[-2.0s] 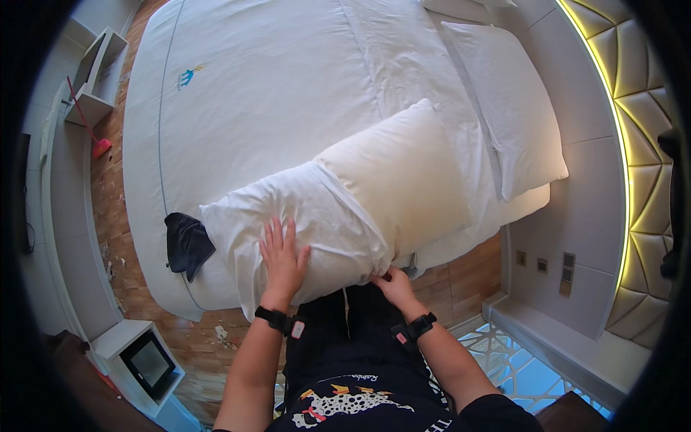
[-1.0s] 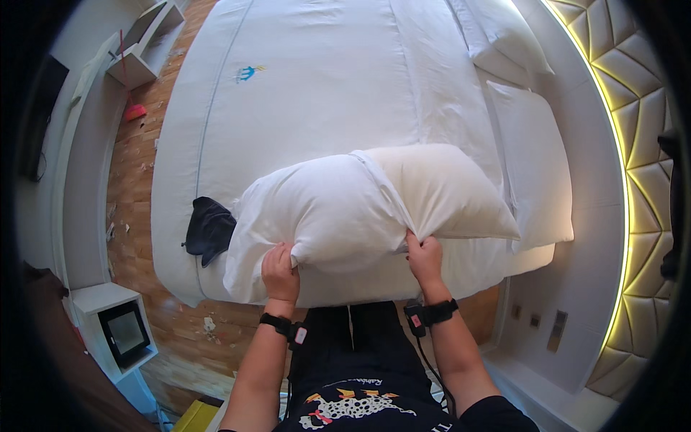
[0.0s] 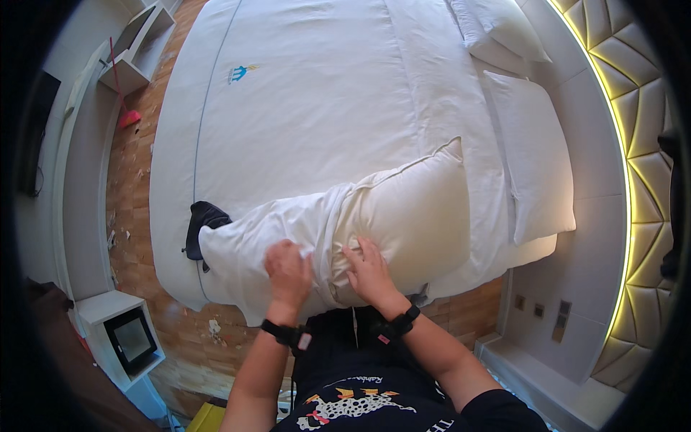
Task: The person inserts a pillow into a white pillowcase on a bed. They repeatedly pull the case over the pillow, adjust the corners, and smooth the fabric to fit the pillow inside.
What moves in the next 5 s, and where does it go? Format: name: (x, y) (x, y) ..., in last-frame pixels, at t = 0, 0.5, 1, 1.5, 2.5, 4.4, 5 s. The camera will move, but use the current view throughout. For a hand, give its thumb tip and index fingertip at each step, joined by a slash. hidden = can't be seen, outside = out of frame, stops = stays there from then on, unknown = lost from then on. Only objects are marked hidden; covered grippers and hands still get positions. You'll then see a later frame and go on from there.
cream pillow insert: (391, 229) (391, 222) (401, 211) (401, 213) (396, 216) (417, 193) (409, 200)
white pillowcase: (275, 243) (281, 243) (302, 241) (304, 244) (292, 246) (346, 241) (325, 244)
left hand: (307, 256)/(298, 243) (356, 252)/(347, 259) (356, 252)/(333, 220) (342, 237)/(324, 213) (323, 262)/(327, 260) (366, 286)/(354, 245) (328, 208)/(307, 200)
right hand: (349, 271)/(347, 249) (346, 291)/(351, 277) (371, 290)/(382, 284) (379, 286)/(380, 287) (358, 280)/(357, 269) (450, 240)/(454, 236) (368, 238)/(376, 223)

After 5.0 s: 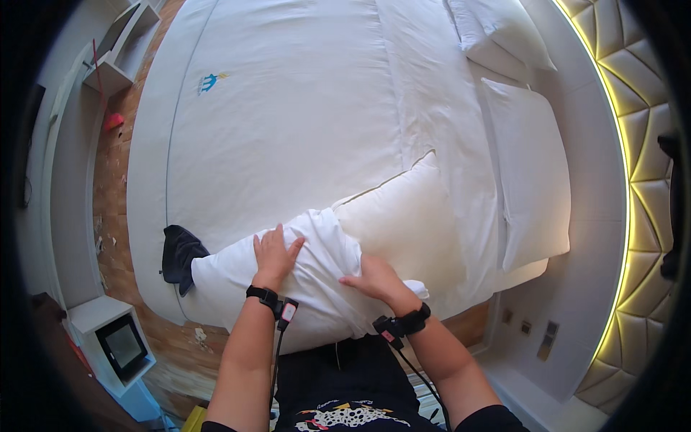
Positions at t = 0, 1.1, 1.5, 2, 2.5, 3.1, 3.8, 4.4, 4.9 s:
cream pillow insert: (389, 232) (412, 222) (384, 227) (372, 270) (392, 254) (389, 249) (349, 267) (318, 297) (304, 314)
white pillowcase: (297, 279) (273, 307) (249, 277) (260, 300) (294, 303) (273, 301) (258, 296) (248, 299) (244, 304)
left hand: (301, 238)/(280, 227) (271, 304)/(240, 321) (297, 316)/(277, 323) (310, 318)/(302, 315) (313, 302)/(298, 277) (273, 346)/(246, 342) (255, 356)/(259, 353) (266, 346)/(269, 343) (253, 344)/(254, 344)
right hand: (340, 277)/(351, 257) (409, 248)/(415, 245) (392, 293)/(395, 279) (330, 298)/(337, 290) (382, 280)/(387, 280) (338, 265)/(333, 251) (264, 336)/(256, 333) (253, 359)/(250, 356) (262, 351)/(257, 349)

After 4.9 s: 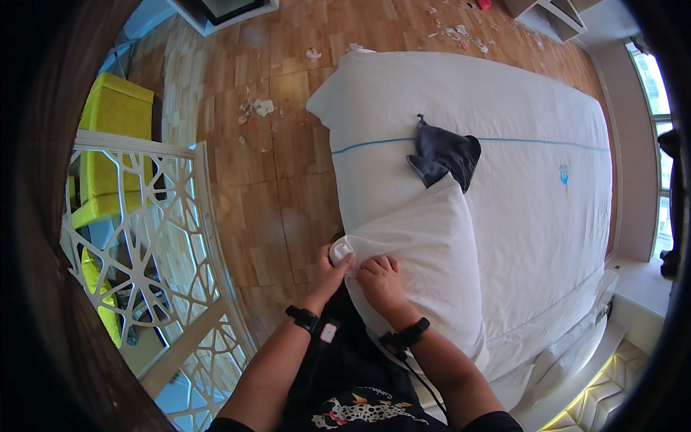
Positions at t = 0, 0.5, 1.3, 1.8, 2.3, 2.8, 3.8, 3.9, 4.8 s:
cream pillow insert: (479, 359) (487, 365) (481, 361) hidden hidden hidden (455, 370) (449, 369) (458, 374)
white pillowcase: (421, 259) (437, 265) (420, 268) (420, 263) (418, 264) (431, 264) (430, 294) (428, 293) (438, 323)
left hand: (350, 256)/(340, 248) (366, 270)/(365, 263) (319, 252)/(317, 254) (331, 258)/(336, 253) (349, 251)/(350, 243) (385, 277)/(386, 255) (404, 302)/(368, 301) (410, 301)/(374, 306) (418, 341)/(433, 335)
right hand: (359, 280)/(360, 275) (376, 272)/(377, 267) (361, 264)/(360, 248) (357, 257)/(354, 235) (369, 254)/(366, 236) (424, 275)/(438, 248) (411, 369)/(428, 372) (387, 363)/(401, 368) (441, 364)/(444, 367)

